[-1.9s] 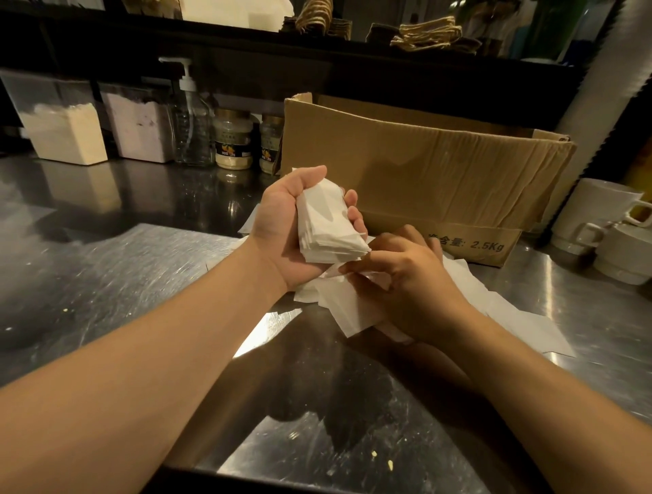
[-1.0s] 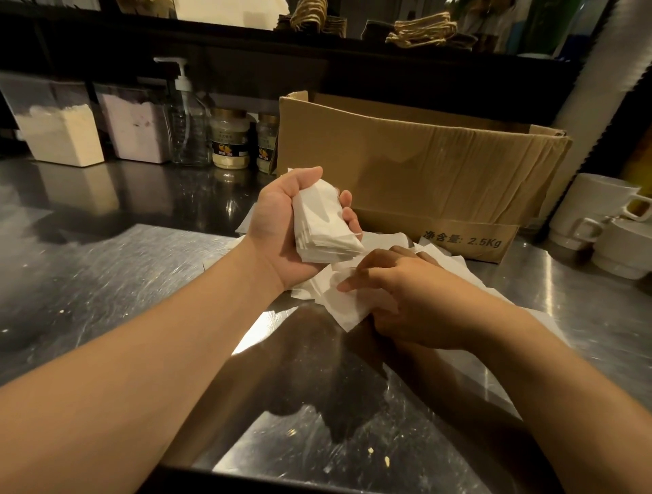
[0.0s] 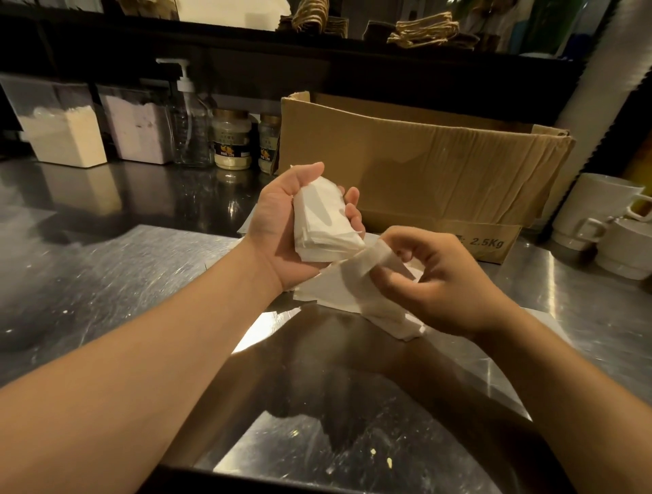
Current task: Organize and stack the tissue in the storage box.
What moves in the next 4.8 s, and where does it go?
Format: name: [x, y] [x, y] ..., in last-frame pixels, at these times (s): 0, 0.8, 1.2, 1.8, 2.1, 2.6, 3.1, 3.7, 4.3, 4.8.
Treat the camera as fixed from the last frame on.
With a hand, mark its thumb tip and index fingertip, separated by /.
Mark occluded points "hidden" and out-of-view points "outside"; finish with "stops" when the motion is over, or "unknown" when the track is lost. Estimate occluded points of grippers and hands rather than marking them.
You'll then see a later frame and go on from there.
stack of white tissues: [323, 221] [338, 265] [343, 269] [353, 252] [354, 271] [351, 261] [341, 258] [352, 261] [348, 250] [329, 227]
white folded tissue: [365, 271] [380, 207] [375, 208] [432, 196] [370, 217] [393, 205] [382, 262] [368, 262] [355, 247] hidden
left hand: [330, 169]/[351, 189] [351, 200]/[389, 212] [345, 195]/[383, 214] [365, 205]/[385, 223] [346, 197]/[374, 219] [352, 184]/[385, 205] [362, 190]/[393, 224] [374, 214]/[394, 224] [364, 207]/[388, 219] [335, 177]/[356, 191]
right hand: [367, 272]/[362, 268] [408, 214]/[397, 212] [401, 215]/[394, 220] [438, 194]/[407, 194] [395, 220]/[391, 228] [416, 208]/[409, 208] [397, 219]/[392, 214] [379, 226]/[391, 190] [403, 216]/[403, 174] [382, 268]/[383, 228]

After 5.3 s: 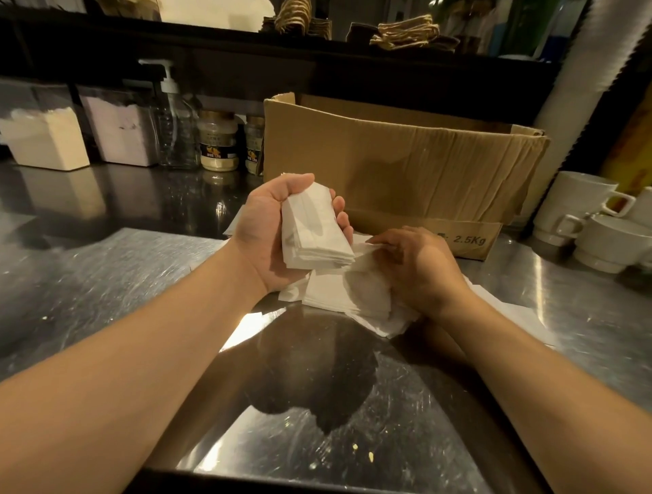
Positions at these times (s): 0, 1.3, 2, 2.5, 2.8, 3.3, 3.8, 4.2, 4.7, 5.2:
stack of white tissues: [314, 228] [304, 220] [310, 227] [314, 230] [315, 232] [325, 250] [324, 251] [319, 255] [324, 258] [323, 261]
white folded tissue: [367, 281] [363, 280] [382, 289] [372, 327] [383, 330] [369, 278] [381, 280] [377, 253] [349, 241] [365, 272]
left hand: [318, 181]/[341, 192] [301, 171]/[327, 182] [311, 177]/[335, 190] [320, 180]/[340, 194] [323, 180]/[344, 196] [343, 205]/[371, 211] [344, 208]/[364, 217] [351, 215]/[369, 221] [344, 209]/[362, 218] [358, 217]/[376, 235]
right hand: [376, 252]/[366, 241] [343, 273]/[352, 222] [394, 210]/[390, 216] [356, 277]/[363, 273] [362, 288]/[358, 283] [388, 227]/[381, 236] [378, 229]/[374, 231] [390, 219]/[383, 221] [388, 239]/[365, 231] [380, 233]/[367, 234]

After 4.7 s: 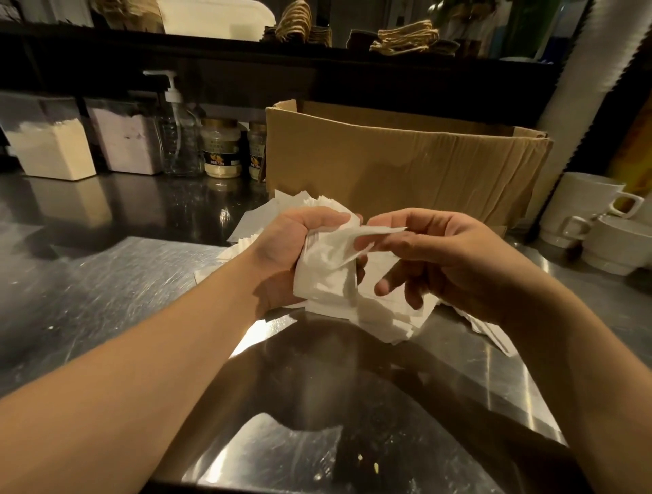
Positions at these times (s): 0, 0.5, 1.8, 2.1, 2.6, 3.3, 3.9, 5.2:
stack of white tissues: [326, 265] [326, 268] [339, 270] [336, 268] [337, 258] [338, 266] [332, 256] [328, 248]
white folded tissue: [351, 247] [367, 278] [356, 271] [349, 268] [346, 256] [346, 264] [341, 253] [333, 243]
left hand: [346, 215]/[364, 224] [360, 223]/[378, 240] [358, 226]/[381, 239] [351, 223]/[370, 236] [342, 210]/[360, 225] [348, 217]/[365, 234] [344, 214]/[365, 227] [336, 203]/[360, 218]
right hand: [390, 245]/[367, 237] [382, 239]/[369, 240] [350, 272]/[350, 253] [352, 264]/[352, 254] [347, 271]/[352, 247] [347, 260]/[342, 235] [352, 274]/[342, 273] [335, 280]/[321, 260]

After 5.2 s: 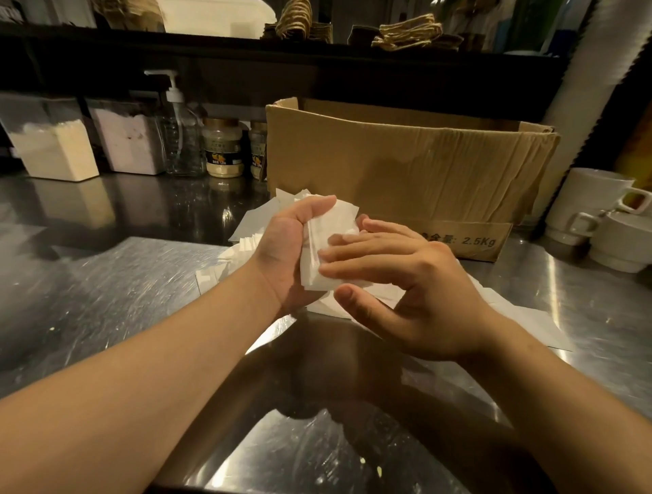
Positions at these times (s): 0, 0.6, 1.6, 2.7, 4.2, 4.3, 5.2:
stack of white tissues: [329, 247] [319, 233] [321, 234] [317, 231] [336, 270] [337, 270] [340, 262]
white folded tissue: hidden hidden [379, 301] [375, 331] [379, 268] [376, 264] [353, 255]
left hand: [337, 202]/[362, 216] [318, 188]/[341, 194] [325, 197]/[342, 194] [316, 200]/[334, 194] [356, 243]/[376, 232] [356, 233]/[379, 230] [356, 216]/[381, 219]
right hand: [337, 280]/[322, 260] [380, 248]/[379, 243] [371, 263]/[364, 255] [415, 203]/[396, 257] [393, 217]/[384, 212] [390, 219]/[384, 212] [350, 252]/[345, 211]

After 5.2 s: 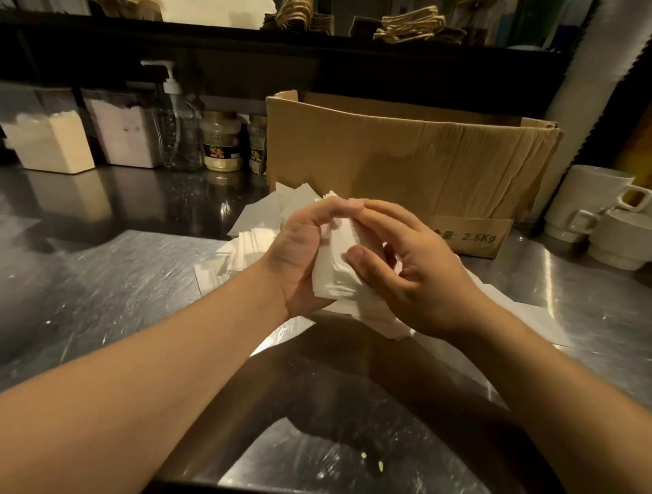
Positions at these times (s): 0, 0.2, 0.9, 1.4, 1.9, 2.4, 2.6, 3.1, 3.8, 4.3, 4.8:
stack of white tissues: [341, 257] [326, 232] [316, 223] [317, 223] [318, 224] [309, 220] [310, 220] [327, 256] [339, 255] [356, 258] [351, 303]
white folded tissue: hidden hidden [338, 290] [338, 290] [336, 291] [355, 286] [371, 267] [357, 222] [356, 240] hidden hidden
left hand: [358, 210]/[383, 214] [337, 201]/[359, 196] [315, 187]/[337, 183] [316, 187]/[338, 183] [318, 188]/[339, 185] [309, 186]/[333, 182] [316, 193]/[335, 182] [340, 205]/[373, 211] [361, 228]/[366, 214] [362, 244]/[384, 188] [343, 335]/[341, 285]
right hand: [351, 246]/[346, 205] [389, 212]/[382, 187] [354, 292]/[341, 278] [348, 305]/[340, 281] [351, 288]/[334, 277] [372, 270]/[361, 268] [386, 250]/[370, 242] [385, 227]/[364, 228] [373, 236]/[365, 245] [345, 257]/[347, 250] [365, 328]/[351, 264]

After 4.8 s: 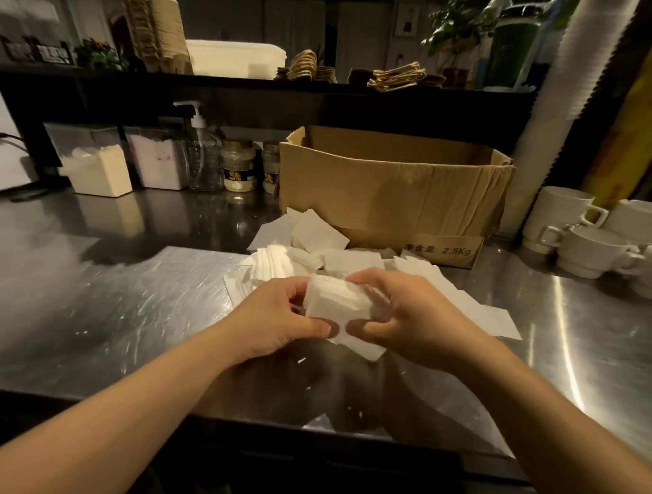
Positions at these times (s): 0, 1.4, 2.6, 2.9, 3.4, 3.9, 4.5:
stack of white tissues: [342, 305] [330, 319] [341, 328] [342, 328] [346, 312] [329, 206] [251, 46]
left hand: [337, 329]/[336, 291] [335, 341]/[322, 291] [339, 354]/[336, 297] [331, 350]/[332, 303] [335, 337]/[328, 301] [321, 243]/[328, 212] [257, 77]/[261, 62]
right hand: [352, 322]/[342, 276] [337, 340]/[339, 308] [346, 345]/[352, 301] [346, 354]/[352, 314] [355, 330]/[358, 292] [331, 201]/[331, 181] [245, 19]/[252, 19]

